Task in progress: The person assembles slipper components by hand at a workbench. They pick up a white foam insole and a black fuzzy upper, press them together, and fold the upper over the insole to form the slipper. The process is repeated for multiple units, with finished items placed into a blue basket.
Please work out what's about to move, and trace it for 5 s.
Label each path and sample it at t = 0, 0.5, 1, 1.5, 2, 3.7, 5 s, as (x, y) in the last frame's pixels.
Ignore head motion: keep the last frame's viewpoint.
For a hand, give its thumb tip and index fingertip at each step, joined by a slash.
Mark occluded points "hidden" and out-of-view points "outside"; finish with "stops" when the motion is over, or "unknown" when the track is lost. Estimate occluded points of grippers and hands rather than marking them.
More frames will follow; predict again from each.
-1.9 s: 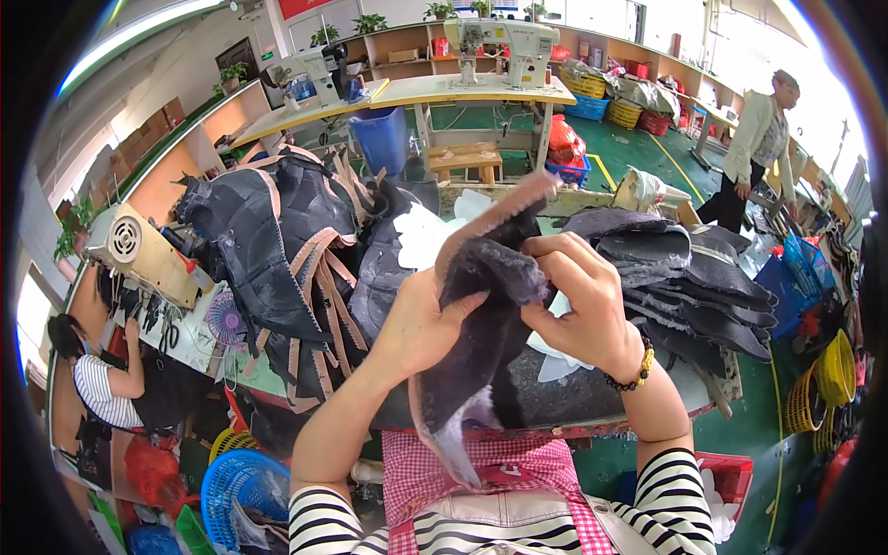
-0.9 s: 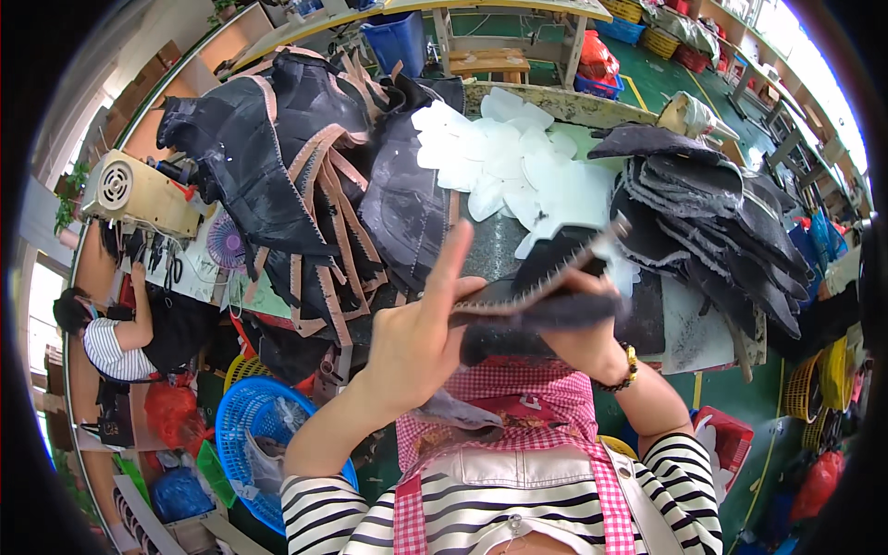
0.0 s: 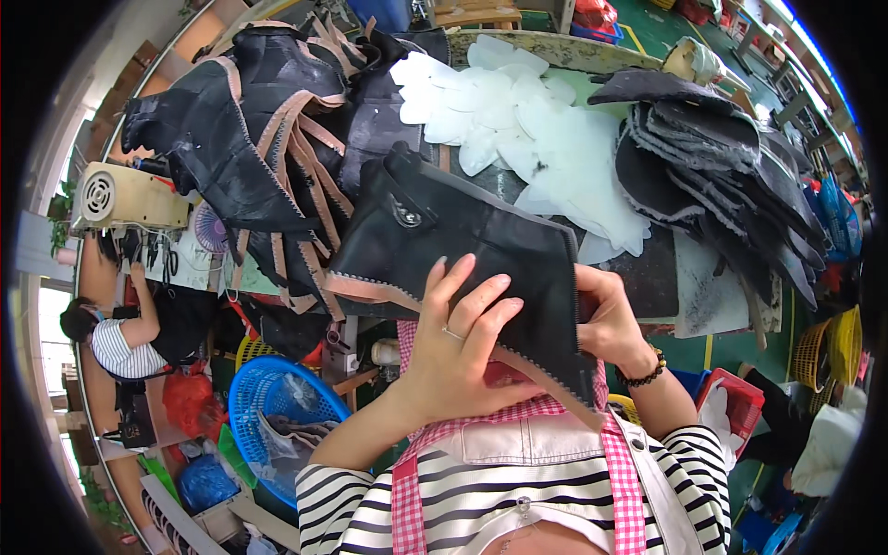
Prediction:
black boot upper with tan trim: (461, 271) (432, 244) (442, 247) (440, 231) (437, 220) (443, 221) (468, 222)
left hand: (531, 371)/(513, 303) (490, 308)/(485, 283) (381, 229)/(401, 254) (368, 217)/(387, 202) (434, 237)/(438, 228) (438, 227)/(443, 228) (461, 223)/(468, 286)
right hand: (541, 335)/(533, 290) (515, 293)/(529, 229) (509, 275)/(520, 242) (513, 272)/(511, 235) (525, 242)/(526, 213) (516, 237)/(518, 232) (604, 258)/(596, 256)

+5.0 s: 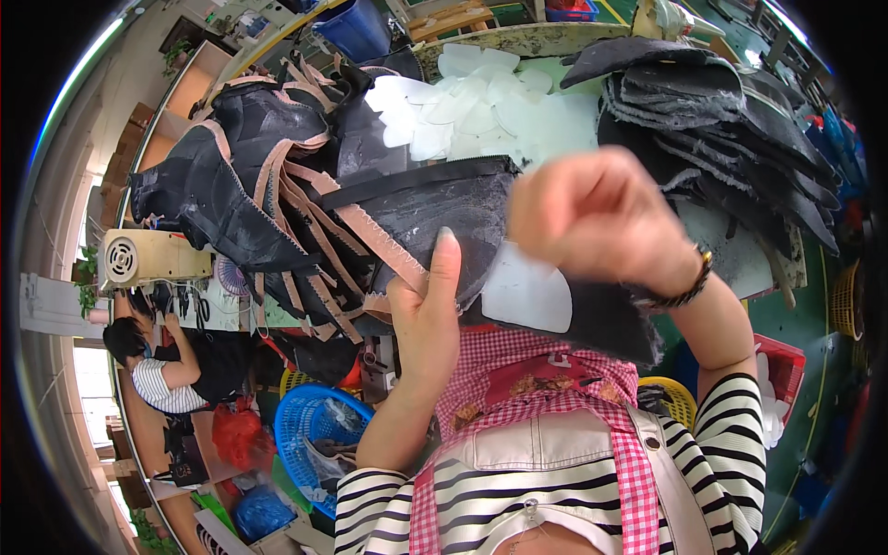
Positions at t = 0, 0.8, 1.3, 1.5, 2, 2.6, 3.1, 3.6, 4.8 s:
black boot upper with tan trim: (447, 233) (451, 236) (573, 291) (581, 273) (579, 312) (528, 227) (554, 241) (554, 249) (561, 292)
left hand: (439, 236)/(458, 294) (461, 265)/(461, 247) (561, 317)/(571, 229) (565, 301)/(556, 240) (545, 326)/(555, 290) (515, 349)/(521, 288) (542, 279)/(528, 230) (541, 286)/(525, 231) (527, 328)/(526, 262)
right hand: (559, 249)/(552, 249) (586, 197)/(583, 225) (622, 315)/(608, 288) (663, 267)/(656, 231) (611, 346)/(571, 277) (570, 299)/(560, 247) (622, 251)/(636, 222) (619, 251)/(619, 210) (600, 360)/(579, 325)

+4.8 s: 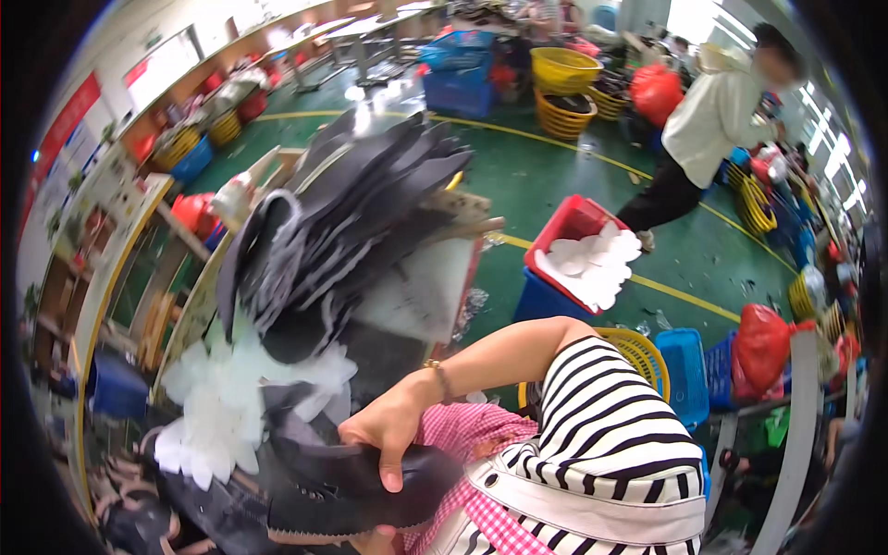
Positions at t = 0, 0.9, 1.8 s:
black boot upper with tan trim: (347, 479) (301, 471) outside
left hand: (366, 512)/(326, 477) (338, 524)/(325, 514) outside
right hand: (397, 491)/(373, 483) (327, 432)/(290, 394) (385, 541)/(346, 518)

